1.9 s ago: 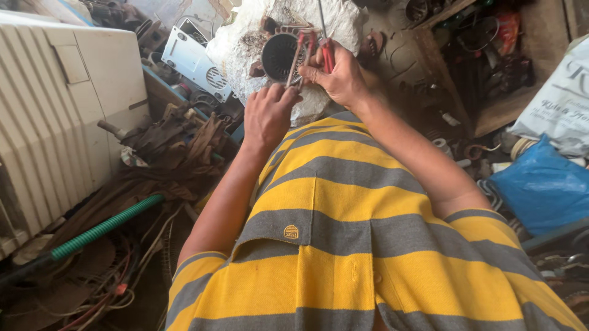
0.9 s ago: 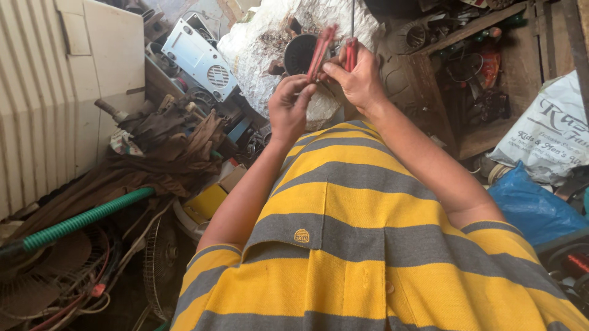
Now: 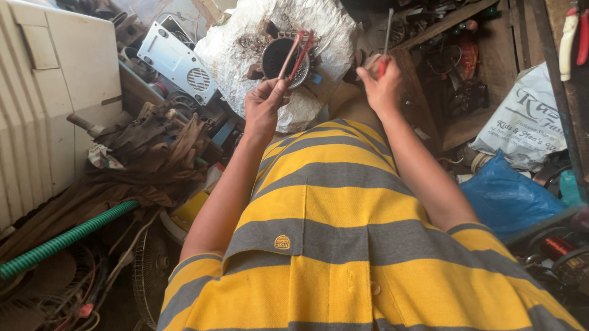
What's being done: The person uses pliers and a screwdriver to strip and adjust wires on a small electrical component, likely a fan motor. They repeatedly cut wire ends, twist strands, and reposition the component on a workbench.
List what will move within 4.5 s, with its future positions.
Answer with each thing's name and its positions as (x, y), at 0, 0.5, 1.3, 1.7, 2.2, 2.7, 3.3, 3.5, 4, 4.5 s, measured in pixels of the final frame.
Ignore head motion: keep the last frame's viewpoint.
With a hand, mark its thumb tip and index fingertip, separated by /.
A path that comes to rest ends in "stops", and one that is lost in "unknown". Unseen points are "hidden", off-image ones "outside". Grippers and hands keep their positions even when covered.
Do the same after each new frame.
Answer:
red copper wire coil: (295, 58) (307, 98) (312, 76) (308, 70) (322, 65) (322, 69) (312, 82) (309, 86) (293, 71) (314, 98)
red-handled screwdriver: (385, 55) (439, 65) (518, 78) outside outside hidden hidden hidden hidden hidden
left hand: (283, 83)/(289, 82) (305, 101)/(303, 97) (284, 88)/(288, 87) (284, 83)/(288, 84) (298, 81)/(305, 84) (297, 79)/(316, 85) (299, 88)/(290, 115) (294, 91)/(285, 118) (281, 83)/(279, 111) (298, 102)/(284, 110)
right hand: (357, 67)/(372, 57) (319, 88)/(329, 90) (516, 77)/(500, 77) outside (448, 67)/(438, 32) (320, 69)/(317, 67) (320, 67)/(321, 63) (326, 67)/(325, 60) (325, 80)/(331, 78) (314, 88)/(312, 84)

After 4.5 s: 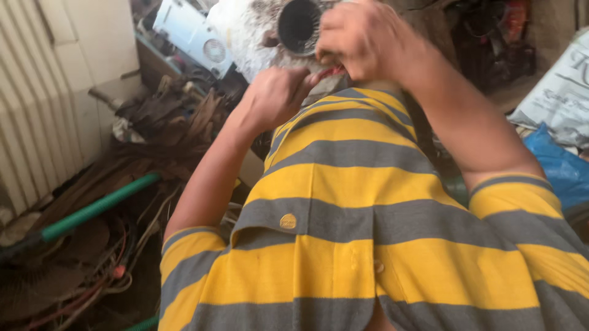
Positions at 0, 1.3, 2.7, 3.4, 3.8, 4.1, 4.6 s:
red copper wire coil: (329, 72) hidden (392, 55) (386, 59) (378, 61) (376, 64) (374, 64)
left hand: (312, 76)/(298, 84) (314, 72)/(302, 66) (390, 81)/(388, 38) (386, 87)/(382, 57) (308, 38)/(307, 22) (315, 35)/(311, 28) (318, 32)/(311, 33)
right hand: (329, 61)/(327, 56) (327, 83)/(325, 79) (381, 73)/(388, 56) (377, 67)/(380, 50) (388, 51)/(384, 39) (386, 55)/(382, 42) (384, 55)/(379, 43)

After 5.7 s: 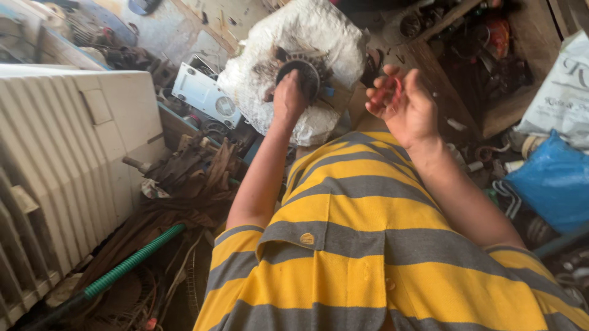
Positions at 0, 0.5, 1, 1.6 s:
left hand: (306, 80)/(300, 76) (307, 87)/(299, 82) (303, 103)/(293, 100) (302, 95)/(299, 97)
right hand: (416, 74)/(388, 75) (478, 86)/(453, 107) outside outside

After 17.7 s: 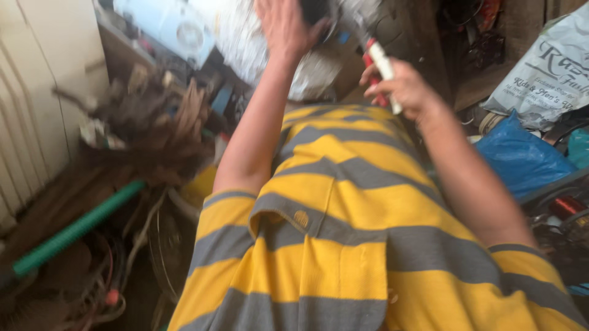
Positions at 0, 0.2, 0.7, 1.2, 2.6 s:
pliers with red and cream handles: (376, 63) (375, 68) (372, 66) (378, 72) (357, 14)
right hand: (373, 91)/(367, 74) (367, 99)/(365, 82) (365, 100)/(366, 88) (373, 105)/(382, 84) (344, 18)/(364, 4)

